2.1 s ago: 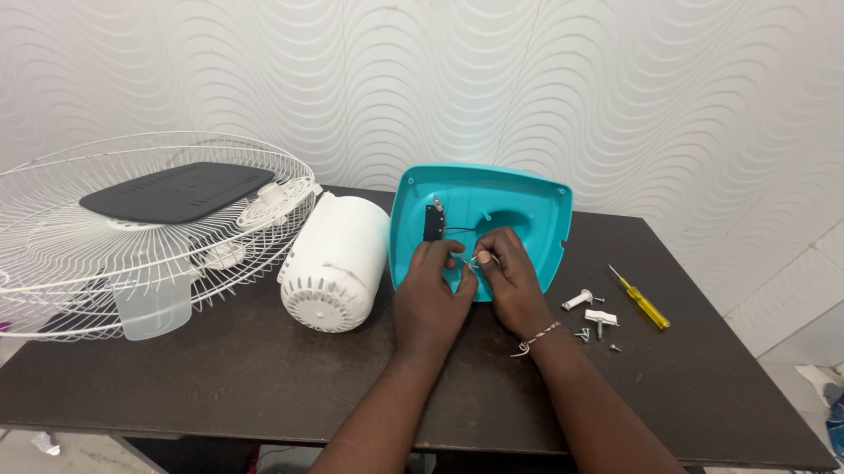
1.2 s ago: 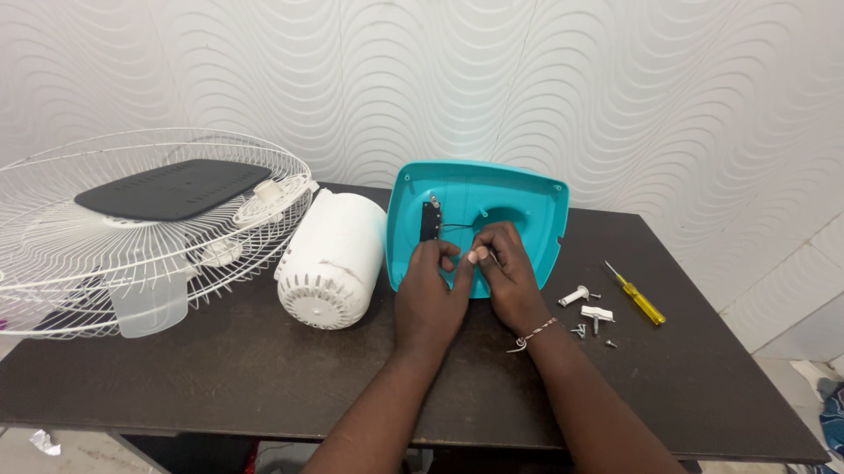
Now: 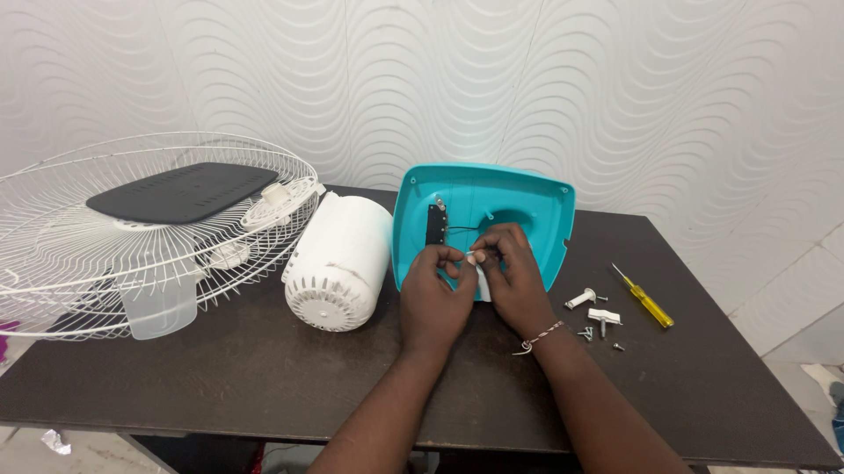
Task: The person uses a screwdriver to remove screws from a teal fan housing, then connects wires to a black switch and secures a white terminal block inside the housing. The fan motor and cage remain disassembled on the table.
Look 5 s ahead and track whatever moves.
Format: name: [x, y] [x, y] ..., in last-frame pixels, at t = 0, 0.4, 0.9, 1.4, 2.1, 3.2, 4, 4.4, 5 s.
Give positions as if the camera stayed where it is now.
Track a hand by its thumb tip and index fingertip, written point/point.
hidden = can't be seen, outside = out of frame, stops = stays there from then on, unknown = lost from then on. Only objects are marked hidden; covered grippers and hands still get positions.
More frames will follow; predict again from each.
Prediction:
white cylindrical capacitor with wires: [481, 283] [480, 283] [480, 280] [479, 283] [479, 283] [476, 285] [477, 288] [478, 296] [462, 285]
left hand: [473, 265]/[457, 261] [471, 260]/[459, 259] [453, 251]/[454, 264] [462, 254]/[458, 258] [462, 259]/[457, 252] [456, 255]/[448, 259] [452, 250]/[442, 259] [465, 277]/[456, 279] [472, 288]/[456, 282]

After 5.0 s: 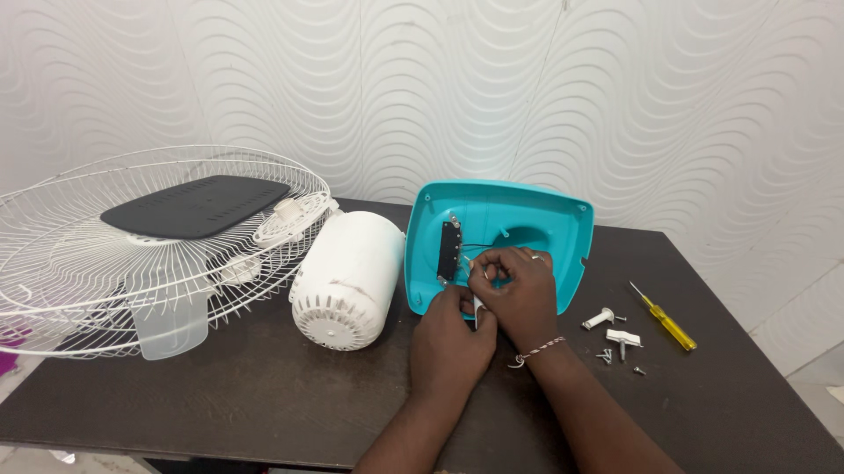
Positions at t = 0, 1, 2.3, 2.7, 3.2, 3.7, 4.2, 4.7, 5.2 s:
left hand: [486, 309]/[470, 302] [483, 305]/[470, 299] [479, 298]/[465, 295] [480, 303]/[450, 262] [477, 304]/[452, 257] [477, 309]/[466, 265] [477, 307]/[465, 257] stops
right hand: [473, 271]/[479, 270] [467, 274]/[473, 277] [459, 266]/[463, 258] [461, 266]/[464, 259] [461, 262]/[461, 259] [472, 269]/[474, 250] [478, 260]/[468, 249] [468, 268]/[458, 250] [468, 265]/[459, 257]

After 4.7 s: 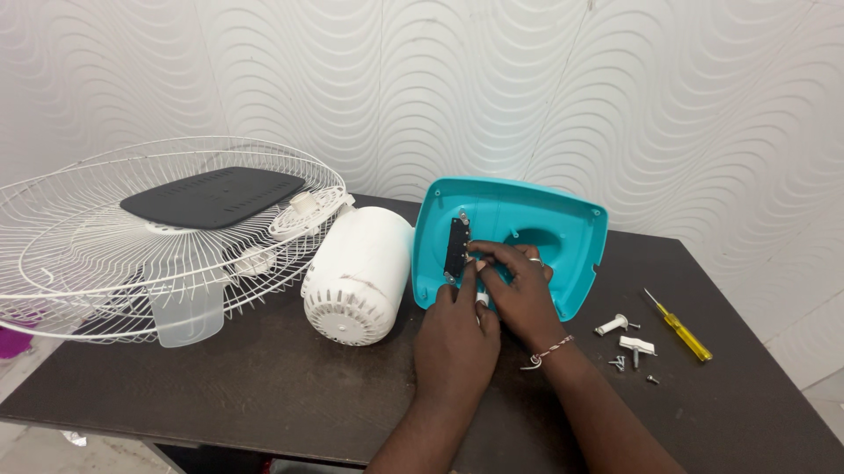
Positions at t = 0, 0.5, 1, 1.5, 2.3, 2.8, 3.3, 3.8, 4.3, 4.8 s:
white cylindrical capacitor with wires: [481, 300] [481, 298] [477, 301] [478, 299] [481, 303] [487, 301] [500, 302] [501, 298] [516, 273] [514, 266]
left hand: [485, 306]/[470, 263] [483, 305]/[471, 260] [484, 303]/[468, 260] [486, 302]/[470, 259] [491, 302]/[464, 254] [491, 298]/[470, 284] [500, 298]/[480, 282] [503, 294]/[480, 281] [494, 290]/[487, 279] [512, 300]/[496, 284]
right hand: [480, 269]/[471, 251] [481, 266]/[472, 258] [480, 277]/[473, 254] [480, 275]/[472, 258] [478, 274]/[472, 257] [514, 259]/[506, 255] [531, 260]/[529, 263] [514, 286]/[512, 275] [524, 285]/[524, 260] [532, 267]/[527, 247]

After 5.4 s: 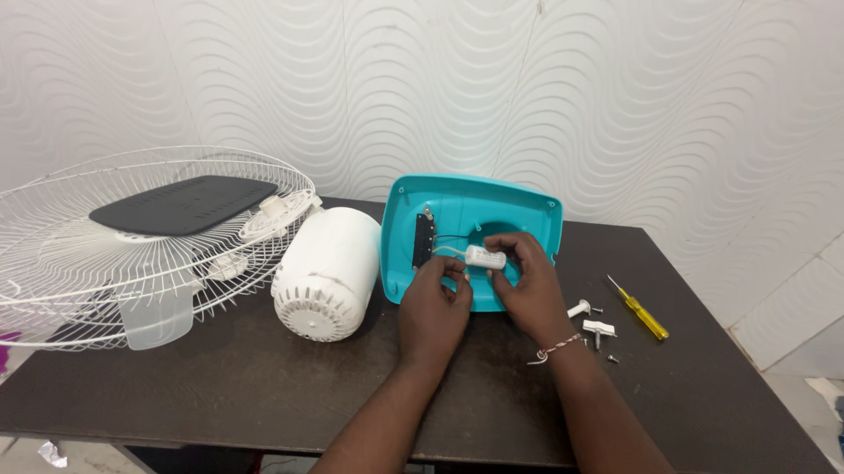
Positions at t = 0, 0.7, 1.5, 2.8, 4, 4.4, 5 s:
small metal screw: hidden hidden hidden hidden hidden [596, 355] [489, 240]
left hand: [467, 279]/[460, 268] [468, 263]/[456, 243] [471, 270]/[464, 246] [469, 273]/[465, 250] [466, 273]/[464, 249] [467, 273]/[466, 248] [462, 270]/[458, 244]
right hand: [490, 271]/[491, 241] [486, 261]/[498, 214] [528, 286]/[527, 260] [610, 368]/[602, 346] [599, 366]/[598, 353] [600, 359]/[600, 351] [490, 247]/[493, 241]

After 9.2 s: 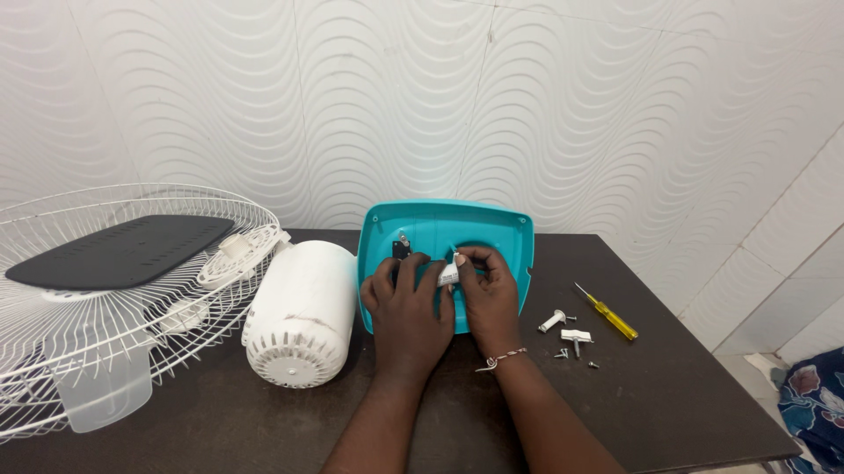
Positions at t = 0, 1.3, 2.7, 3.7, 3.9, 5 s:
yellow screwdriver: [611, 315] [611, 315] [611, 315] [607, 316] [612, 314] [492, 293]
left hand: [447, 290]/[439, 264] [448, 268]/[450, 244] [448, 255]/[449, 247] stops
right hand: [459, 260]/[458, 255] [457, 254]/[460, 247] [491, 274]/[489, 268] [624, 328]/[629, 325] [628, 320]/[638, 319] [485, 306]/[492, 286]

